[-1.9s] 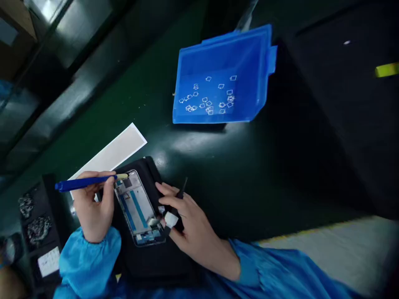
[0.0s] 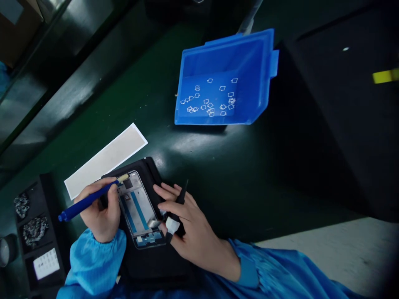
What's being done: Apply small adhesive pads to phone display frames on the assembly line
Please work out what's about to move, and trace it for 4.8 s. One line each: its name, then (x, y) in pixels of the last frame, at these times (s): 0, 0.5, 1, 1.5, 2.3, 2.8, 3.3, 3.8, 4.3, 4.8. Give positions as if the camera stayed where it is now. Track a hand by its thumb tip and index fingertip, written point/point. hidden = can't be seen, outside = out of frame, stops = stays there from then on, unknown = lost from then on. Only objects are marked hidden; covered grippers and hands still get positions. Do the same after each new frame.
blue stick tool with cream tip: (92, 198) (95, 195) (94, 216) (100, 215) (101, 199) (97, 188) (110, 213) (95, 203) (107, 218) (103, 215)
black tweezers with white wrap: (176, 213) (144, 181) (149, 182) stops
left hand: (116, 186)/(103, 187) (113, 188)/(104, 186) (116, 199)/(106, 201) (120, 200)/(112, 203) (119, 193)/(115, 188) (118, 188)/(112, 182) (125, 198)/(122, 200) (116, 195)/(108, 194) (124, 200)/(120, 207) (121, 200)/(114, 203)
right hand: (166, 218)/(157, 210) (144, 180)/(131, 180) (145, 182)/(135, 182) stops

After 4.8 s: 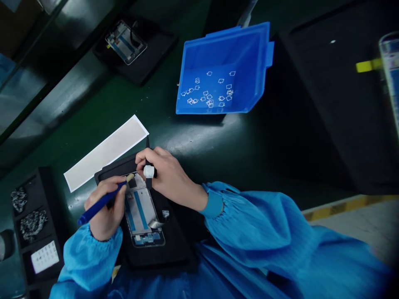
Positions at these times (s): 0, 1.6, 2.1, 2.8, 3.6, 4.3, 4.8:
blue stick tool with cream tip: (105, 200) (32, 264) (31, 263) (95, 218) (72, 222) (98, 188) (112, 192)
black tweezers with white wrap: (149, 169) hidden hidden (54, 264) (153, 170) (148, 169) (148, 170)
left hand: (123, 187)/(116, 188) (34, 267)/(23, 275) (36, 264)/(29, 269) (94, 220)/(89, 224) (76, 218)/(78, 212) (116, 183)/(106, 178) (126, 181)/(124, 178)

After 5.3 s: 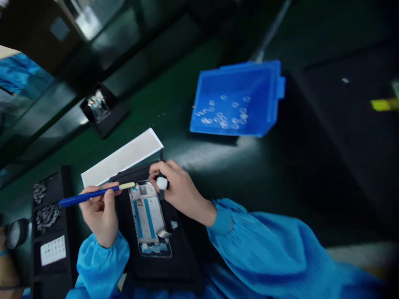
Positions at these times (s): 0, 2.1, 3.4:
blue stick tool with cream tip: (96, 194) outside outside
black tweezers with white wrap: (162, 180) hidden (89, 133)
black tray with phone frame: (104, 110) (104, 110) (69, 147)
left hand: (108, 188)/(96, 189) (37, 254)/(15, 271) outside

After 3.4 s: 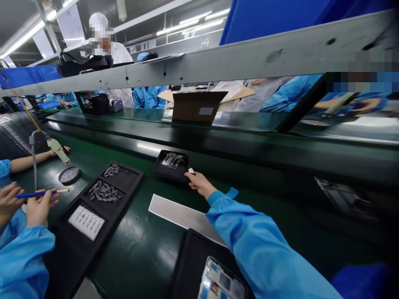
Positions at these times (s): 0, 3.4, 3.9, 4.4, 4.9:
blue stick tool with cream tip: (42, 194) (29, 181) stops
black tweezers with white wrap: (191, 171) hidden hidden hidden (192, 249)
black tray with phone frame: (173, 166) (83, 178) stops
tiny black component: hidden (117, 194) (123, 208) (170, 256) (171, 253)
left hand: (57, 189)/(45, 193) (114, 197)/(117, 195) (119, 213)/(124, 209) (167, 258)/(172, 248) (170, 255)/(173, 246)

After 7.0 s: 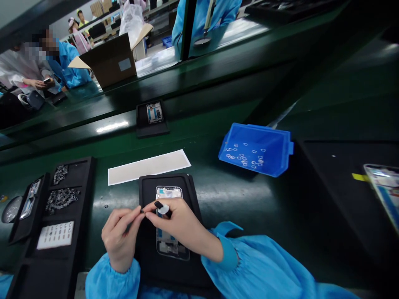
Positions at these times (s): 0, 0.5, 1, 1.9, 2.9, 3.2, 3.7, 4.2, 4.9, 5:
black tweezers with white wrap: (163, 209) (163, 209) (161, 211) (270, 143) (139, 126) (155, 118) hidden (344, 224) (177, 186) (175, 186)
black tray with phone frame: (152, 118) (152, 118) (152, 118) (152, 118) (128, 124) (129, 115) outside (394, 196) stops
tiny black component: (143, 212) (143, 216) (145, 216) (141, 215) (146, 199) (139, 197) (143, 195) (147, 195) (169, 188) (168, 188)
left hand: (138, 213)/(140, 208) (139, 217)/(142, 213) (142, 218)/(145, 213) (139, 218)/(137, 215) (144, 202)/(147, 198) (144, 202)/(145, 197) (143, 199)/(141, 195) (146, 198)/(146, 193) (165, 189)/(167, 186) (165, 190)/(166, 187)
right hand: (147, 212)/(141, 214) (148, 216)/(146, 224) (149, 215)/(150, 223) (263, 147)/(261, 148) (137, 130)/(141, 127) (156, 123)/(159, 120) outside unknown

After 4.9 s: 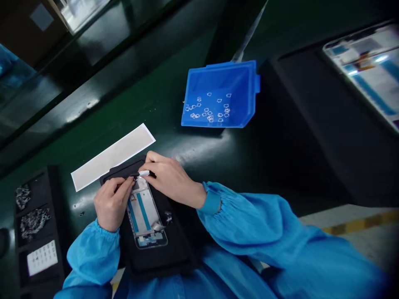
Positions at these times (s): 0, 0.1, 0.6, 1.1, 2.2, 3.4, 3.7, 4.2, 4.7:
left hand: (129, 183)/(132, 177) (130, 183)/(132, 178) (132, 181)/(132, 179) (131, 182)/(132, 179) (133, 183)/(133, 181) (133, 191)/(136, 180) stops

